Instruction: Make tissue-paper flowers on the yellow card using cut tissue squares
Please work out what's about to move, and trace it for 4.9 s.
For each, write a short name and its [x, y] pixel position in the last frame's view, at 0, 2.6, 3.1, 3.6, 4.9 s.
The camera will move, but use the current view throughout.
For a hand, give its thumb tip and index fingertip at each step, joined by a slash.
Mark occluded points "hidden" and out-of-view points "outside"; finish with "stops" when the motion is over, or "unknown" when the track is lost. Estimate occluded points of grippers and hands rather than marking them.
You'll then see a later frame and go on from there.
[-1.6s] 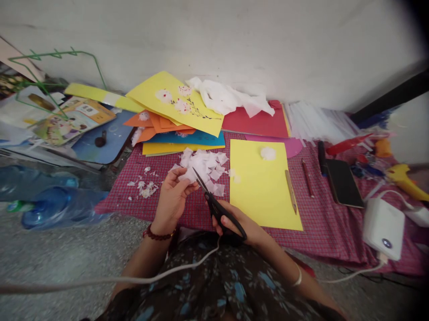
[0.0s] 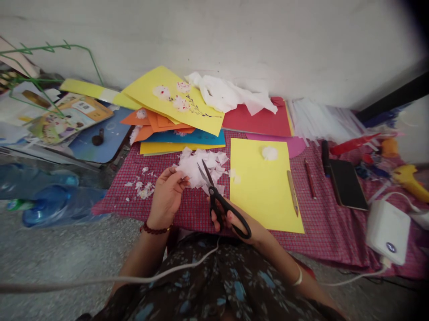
black-handled scissors: [217, 198] [248, 210] [262, 230] [291, 257] [296, 118]
right hand: [227, 214]/[208, 204] [257, 241]/[262, 217] [279, 270]/[285, 242] [327, 292]/[319, 264] [296, 128]/[302, 121]

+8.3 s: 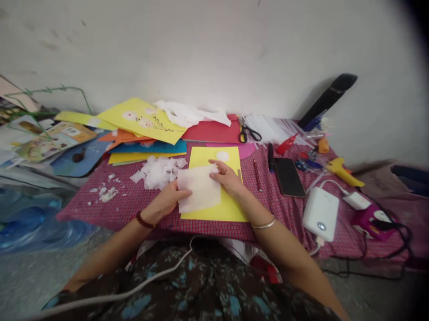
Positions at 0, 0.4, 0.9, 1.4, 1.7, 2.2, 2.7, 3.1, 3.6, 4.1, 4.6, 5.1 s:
white rectangular tissue sheet: [199, 188] [205, 171] [207, 172] [204, 177] [202, 189] [199, 193] [204, 179] [207, 177] [206, 180] [207, 179] [208, 177] [208, 175]
left hand: [194, 193]/[195, 181] [200, 180]/[202, 169] [195, 170]/[199, 169] [197, 172]/[200, 168] [187, 160]/[193, 174] [202, 182]/[202, 182] [196, 172]/[198, 168] [196, 170]/[192, 168] [190, 158]/[199, 163] [200, 177]/[203, 172] [198, 174]/[200, 171] [196, 176]/[197, 171]
right hand: [210, 176]/[210, 163] [212, 174]/[210, 172] [215, 170]/[215, 173] [212, 176]/[213, 178] [211, 187]/[211, 190] [205, 192]/[203, 190] unknown

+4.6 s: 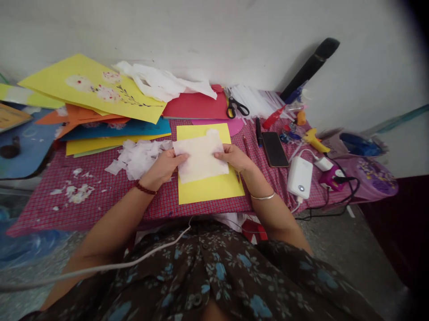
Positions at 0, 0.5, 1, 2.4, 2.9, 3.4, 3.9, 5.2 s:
white rectangular tissue sheet: [201, 158] [201, 155] [203, 160] [203, 162] [207, 159] [199, 159] [200, 174] [205, 177]
left hand: [191, 155]/[191, 152] [190, 158]/[189, 152] [183, 155]/[182, 154] [185, 163]/[187, 146] [191, 156]/[189, 141] [197, 159]/[196, 159] [198, 170]/[197, 171] [208, 171]/[204, 169]
right hand: [213, 157]/[212, 155] [215, 155]/[213, 152] [218, 151]/[218, 152] [218, 155]/[212, 152] [204, 163]/[204, 158] [195, 161]/[196, 157] [201, 160]/[205, 159] [266, 134]/[261, 133]

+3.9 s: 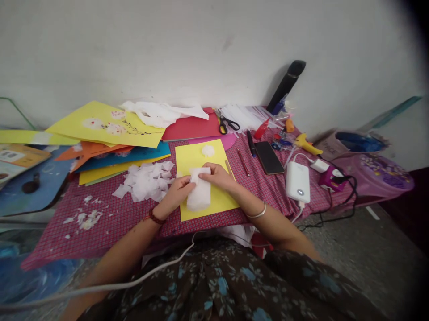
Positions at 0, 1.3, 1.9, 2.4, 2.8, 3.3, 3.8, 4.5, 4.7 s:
small red and blue item: hidden hidden hidden hidden hidden [280, 135] [280, 135] [281, 118] [281, 113]
left hand: [197, 186]/[196, 187] [207, 186]/[203, 184] [206, 184]/[202, 184] stops
right hand: [198, 176]/[203, 174] [257, 145]/[252, 145] [239, 154]/[234, 155] [248, 165]/[245, 161] [262, 160]/[257, 157] [256, 164]/[253, 163] [282, 144]/[280, 143] [286, 135]/[286, 135] [284, 124]/[284, 124]

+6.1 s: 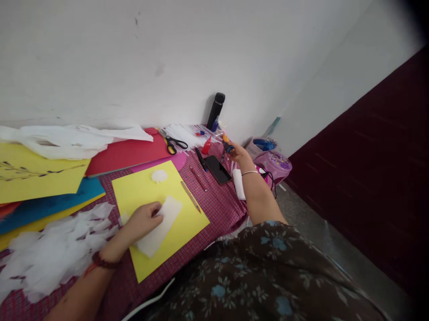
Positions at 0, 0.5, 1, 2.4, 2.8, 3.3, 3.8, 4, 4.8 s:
white rectangular tissue sheet: [160, 226] [162, 221] [163, 219] [172, 225] [177, 221] [178, 219] [180, 222] stops
blue and black utility knife: [230, 149] [228, 208] [213, 246] [222, 220] [219, 214] [218, 216] [213, 214] [210, 214] [210, 218]
left hand: [161, 216]/[158, 217] [165, 216]/[157, 216] [166, 214]/[161, 213] [172, 224]/[172, 214] [168, 231]/[176, 223] [168, 232]/[178, 221] [169, 231]/[182, 212] [170, 231]/[181, 213] [174, 225]/[180, 217]
right hand: [225, 143]/[225, 144] [227, 200]/[225, 202] [214, 243]/[204, 231] [223, 227]/[218, 214] [224, 217]/[217, 207] [223, 218]/[215, 209] [217, 215]/[209, 207] [215, 213]/[206, 207] [215, 217]/[206, 212]

